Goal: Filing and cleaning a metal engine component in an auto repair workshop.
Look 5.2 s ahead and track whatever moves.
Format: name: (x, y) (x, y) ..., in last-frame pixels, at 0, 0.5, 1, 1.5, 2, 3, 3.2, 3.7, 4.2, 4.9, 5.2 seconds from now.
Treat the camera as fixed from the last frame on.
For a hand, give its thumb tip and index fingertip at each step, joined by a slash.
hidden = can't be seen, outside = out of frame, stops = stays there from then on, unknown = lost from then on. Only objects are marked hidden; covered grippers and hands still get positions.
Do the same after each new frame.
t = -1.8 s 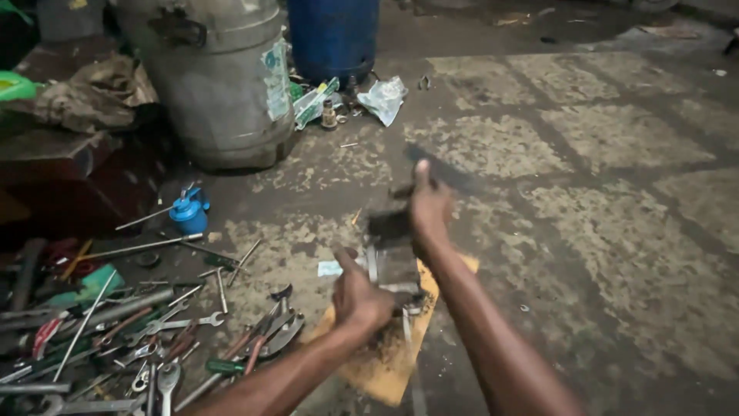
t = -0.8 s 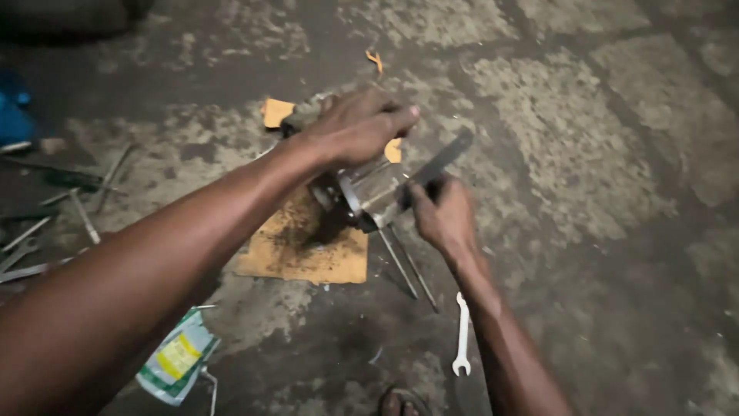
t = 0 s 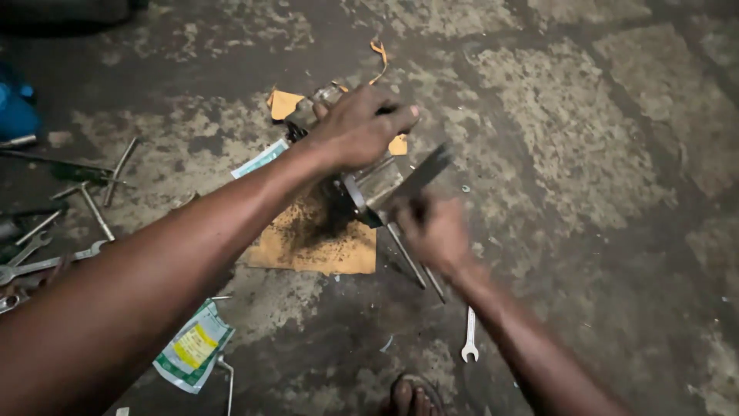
metal engine casing with long studs: (354, 168) (352, 173) (347, 171) (354, 175) (348, 168) (346, 169) (347, 168) (334, 165) (339, 164) (354, 166) (352, 165)
flat hacksaw blade scraper: (416, 181) (421, 181) (418, 176) (425, 189) (422, 153) (408, 164) (409, 166) (412, 157) (434, 178) (406, 170) (426, 141)
left hand: (413, 113)/(403, 131) (413, 116)/(403, 126) (406, 116)/(395, 123) (401, 115)/(384, 109) (407, 118)/(396, 130) (414, 117)/(382, 84) (408, 119)/(376, 79) (402, 114)/(379, 100) (407, 113)/(385, 119) (414, 124)/(401, 115) (414, 126)/(402, 115)
right hand: (401, 206)/(405, 200) (407, 197)/(407, 201) (403, 191)/(404, 193) (408, 203)/(409, 205) (402, 180)/(408, 178) (395, 192)/(407, 202) (391, 197)/(395, 192) (392, 184)/(399, 184) (418, 184)/(418, 182) (396, 178)/(403, 175) (412, 154)/(417, 163)

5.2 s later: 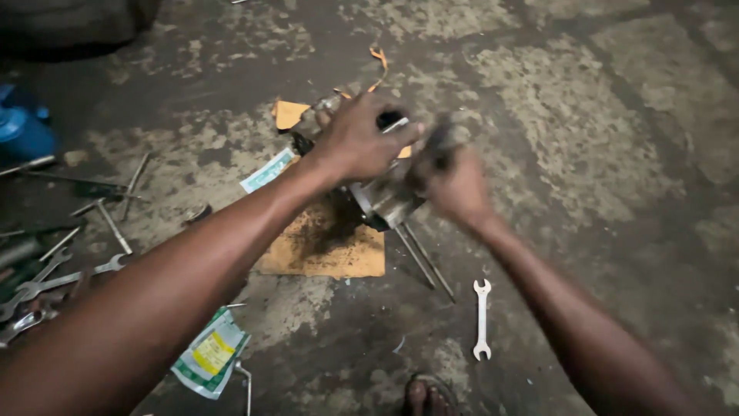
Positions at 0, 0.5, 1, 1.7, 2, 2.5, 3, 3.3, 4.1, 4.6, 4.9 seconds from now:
metal engine casing with long studs: (364, 173) (361, 173) (362, 174) (353, 167) stops
flat hacksaw blade scraper: (434, 148) (418, 172) (412, 174) (387, 180) (433, 141) (425, 192) (468, 188) (459, 168) (472, 81) (418, 125) (465, 89)
left hand: (423, 134)/(410, 124) (416, 105)/(406, 126) (407, 88)/(405, 122) (396, 86)/(381, 118) (397, 89)/(389, 100) (402, 92)/(379, 137) (393, 89)/(373, 136) (361, 63)/(390, 101) (364, 68)/(384, 109) (368, 71)/(375, 116) (366, 75)/(384, 94)
right hand: (421, 160)/(426, 169) (416, 174)/(417, 180) (404, 182)/(420, 191) (382, 189)/(404, 187) (423, 139)/(411, 156) (412, 198)/(435, 214) (453, 182)/(437, 204) (443, 163)/(433, 191) (443, 78)/(429, 113) (397, 133)/(397, 144) (436, 86)/(418, 125)

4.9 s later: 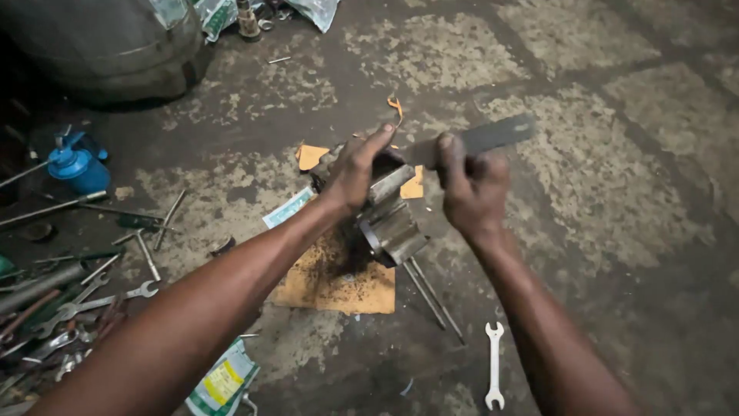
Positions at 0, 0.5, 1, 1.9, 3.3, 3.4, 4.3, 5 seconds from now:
flat hacksaw blade scraper: (473, 140) (414, 160) (485, 142) (422, 183) (481, 167) (479, 181) (414, 191) (424, 188)
left hand: (384, 128)/(401, 142) (379, 124)/(401, 139) (381, 130)/(398, 159) (382, 130)/(398, 155) (394, 138)/(398, 169) (397, 142)/(386, 171) (378, 148)/(385, 144) (372, 146)/(376, 142)
right hand: (447, 137)/(431, 170) (396, 175)/(400, 191) (460, 135)/(441, 169) (401, 193)/(404, 209) (457, 162)/(436, 182) (456, 177)/(446, 199) (403, 200)/(405, 196) (412, 190)/(409, 197)

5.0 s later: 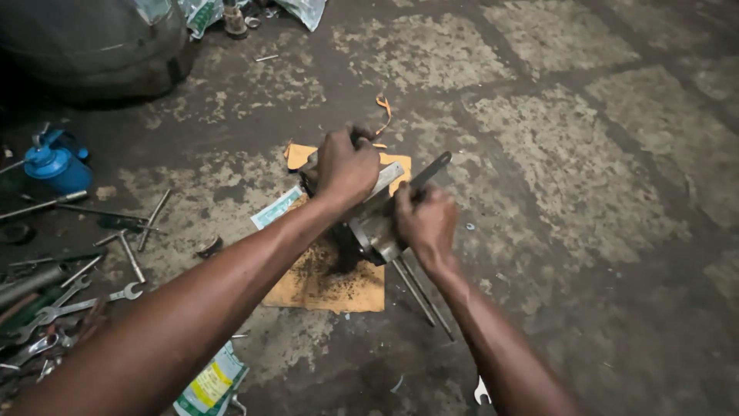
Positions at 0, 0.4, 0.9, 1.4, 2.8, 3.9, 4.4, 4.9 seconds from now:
flat hacksaw blade scraper: (416, 184) (408, 185) (416, 188) (460, 198) (495, 204) (436, 177) (420, 156) (433, 150)
left hand: (364, 142)/(368, 138) (367, 144)/(368, 143) (371, 143)/(366, 142) (390, 201)/(368, 174) (361, 197)/(375, 188) (346, 130)/(328, 122) (354, 126)/(346, 134) (353, 131)/(344, 132)
right hand: (404, 186)/(401, 193) (392, 192)/(398, 203) (399, 190)/(396, 206) (443, 194)/(437, 213) (478, 199)/(468, 212) (414, 187)/(413, 194) (400, 187)/(428, 169) (415, 166)/(418, 164)

